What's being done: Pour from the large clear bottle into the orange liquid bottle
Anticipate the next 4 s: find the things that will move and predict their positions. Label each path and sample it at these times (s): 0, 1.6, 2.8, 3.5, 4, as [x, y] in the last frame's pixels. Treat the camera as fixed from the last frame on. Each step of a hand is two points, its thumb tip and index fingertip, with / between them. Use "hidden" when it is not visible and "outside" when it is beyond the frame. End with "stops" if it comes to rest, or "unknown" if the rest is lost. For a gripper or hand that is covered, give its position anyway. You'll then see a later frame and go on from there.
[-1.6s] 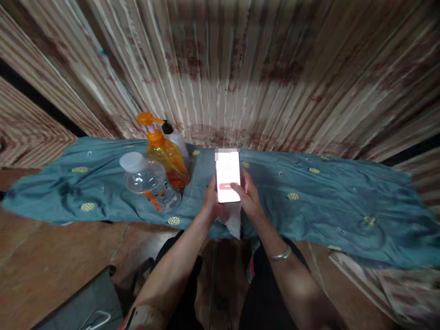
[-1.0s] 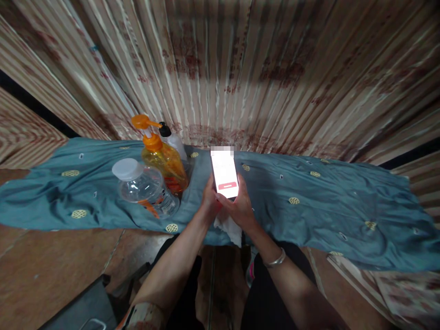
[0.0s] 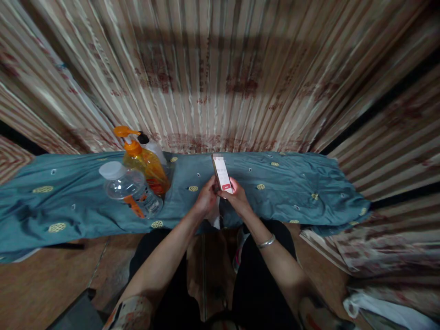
smartphone: [222, 174] hidden [326, 192] stops
large clear bottle: [134, 192] [134, 192] hidden [145, 192] [141, 193]
white bottle cap: [111, 170] [111, 170] hidden [131, 171] [124, 173]
left hand: [216, 173]/[218, 172] [208, 180]/[209, 177] unknown

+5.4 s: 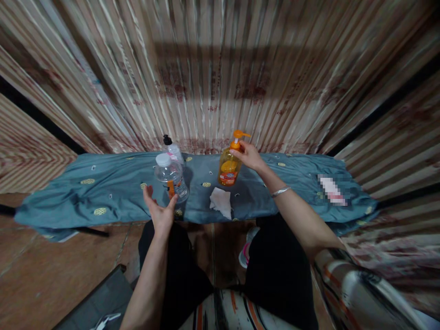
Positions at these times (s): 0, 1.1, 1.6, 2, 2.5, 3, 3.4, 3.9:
orange liquid bottle: [230, 166] [273, 148] [231, 170] [230, 168] [232, 171] stops
orange pump dispenser with tube: [239, 138] [307, 126] [271, 134] [238, 141] stops
white paper tissue: [221, 202] hidden [236, 194] stops
right hand: [227, 150]/[232, 150] [288, 136]/[289, 136] unknown

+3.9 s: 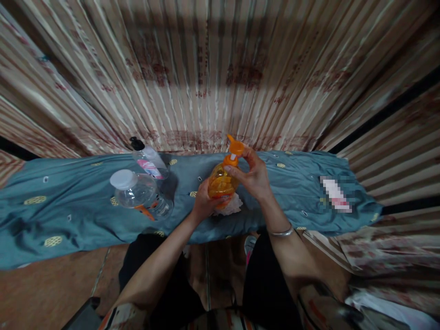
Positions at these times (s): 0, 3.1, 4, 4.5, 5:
orange pump dispenser with tube: [235, 150] outside [260, 171] [259, 169] [255, 182]
right hand: [223, 167]/[230, 157] [429, 85]/[436, 70] [262, 173]/[255, 166] [259, 179]/[259, 163] [235, 188]/[233, 165]

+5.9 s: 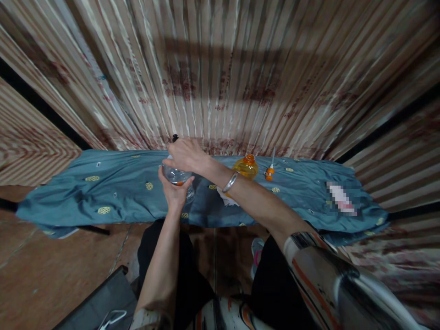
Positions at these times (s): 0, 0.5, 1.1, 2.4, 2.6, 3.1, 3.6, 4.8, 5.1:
large clear bottle: [178, 177] [179, 179] [178, 180] [179, 178] [178, 178] [179, 178] [193, 172] [205, 174] [209, 178]
white bottle cap: [173, 159] [172, 157] hidden [271, 199] stops
left hand: [193, 176]/[162, 164] [192, 179]/[166, 167] [191, 179]/[165, 167] [191, 184]/[167, 170] [191, 184]/[169, 172] [183, 179]/[175, 175] [178, 179]/[177, 172] [188, 183]/[199, 181] [191, 185]/[197, 185]
right hand: [165, 159]/[172, 154] [169, 162]/[169, 156] [175, 157]/[161, 155] [265, 199]/[270, 194] [231, 203]/[236, 189] [170, 191]/[185, 155] [180, 179]/[201, 141] unknown

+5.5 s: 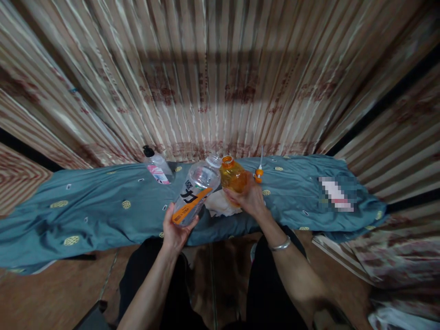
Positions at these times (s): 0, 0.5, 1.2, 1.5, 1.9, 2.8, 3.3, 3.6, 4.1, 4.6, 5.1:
large clear bottle: [196, 192] [194, 192] [191, 193] [187, 193] [185, 193] [187, 192] [187, 191] [187, 189] [185, 189] stops
orange liquid bottle: [234, 177] [235, 179] [232, 180] [230, 181] stops
left hand: [174, 203]/[181, 201] [170, 202]/[173, 201] [165, 202]/[169, 201] [160, 202]/[164, 200] [160, 205]/[160, 200] [166, 209]/[160, 197] [167, 213]/[156, 194] [167, 212]/[154, 193] [166, 209]/[158, 193] stops
right hand: [224, 188]/[237, 174] [224, 188]/[238, 173] [222, 189]/[236, 174] [220, 191]/[232, 176] stops

